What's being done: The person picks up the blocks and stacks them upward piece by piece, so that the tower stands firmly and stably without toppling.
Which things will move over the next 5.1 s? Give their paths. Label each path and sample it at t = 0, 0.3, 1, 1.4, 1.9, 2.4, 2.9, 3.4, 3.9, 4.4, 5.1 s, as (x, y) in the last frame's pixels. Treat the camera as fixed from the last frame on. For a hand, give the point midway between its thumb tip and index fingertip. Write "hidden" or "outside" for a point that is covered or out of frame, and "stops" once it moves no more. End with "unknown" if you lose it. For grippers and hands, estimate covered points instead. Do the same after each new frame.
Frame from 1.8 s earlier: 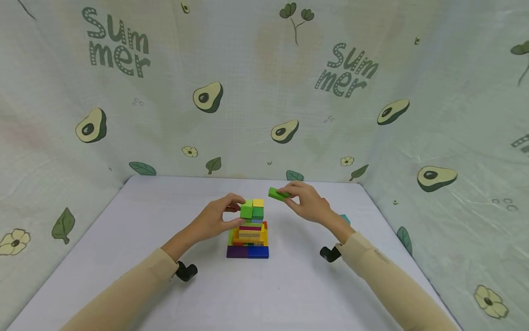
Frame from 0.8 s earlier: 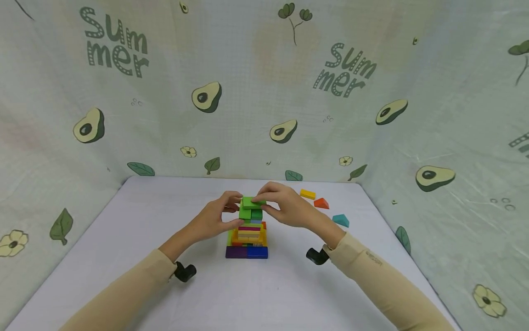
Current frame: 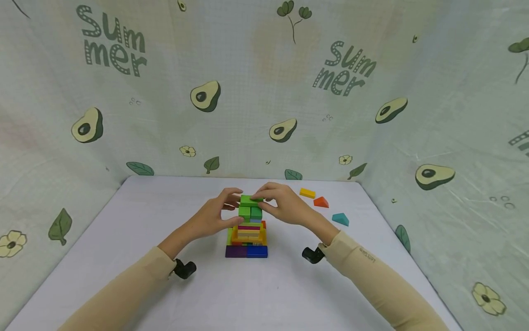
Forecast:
yellow rectangular block: (308, 193) (308, 193) (308, 193) (308, 193) (305, 193) (299, 205) (293, 212) (271, 200) (251, 207) stops
right hand: (255, 205) (255, 204) (284, 197) (310, 196) (310, 201) (305, 208) (298, 214) (275, 206) (255, 214) unknown

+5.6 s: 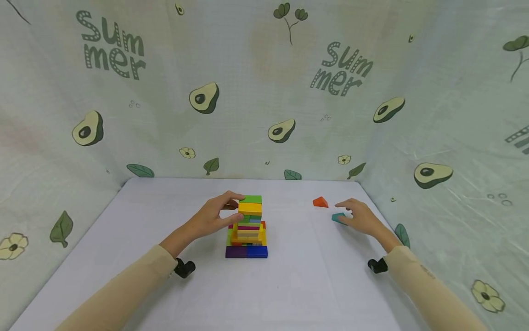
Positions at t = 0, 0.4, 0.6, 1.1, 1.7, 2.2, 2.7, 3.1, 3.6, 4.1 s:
teal triangular block: (339, 218) (339, 218) (338, 219) (304, 202) (259, 194) (251, 196) stops
right hand: (340, 214) (344, 220) (342, 220) (308, 205) (261, 197) (254, 197) (251, 197) (252, 196) (289, 187) (323, 199)

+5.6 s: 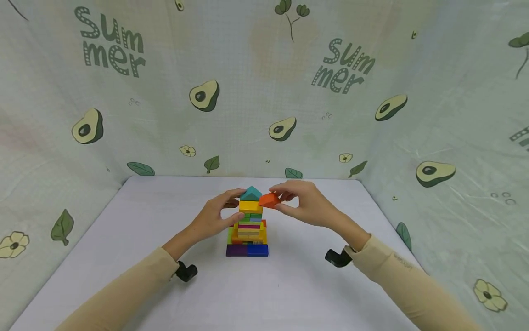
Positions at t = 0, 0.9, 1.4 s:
orange triangular block: (269, 200) (251, 202) (251, 203)
right hand: (274, 202) (256, 200) (255, 201)

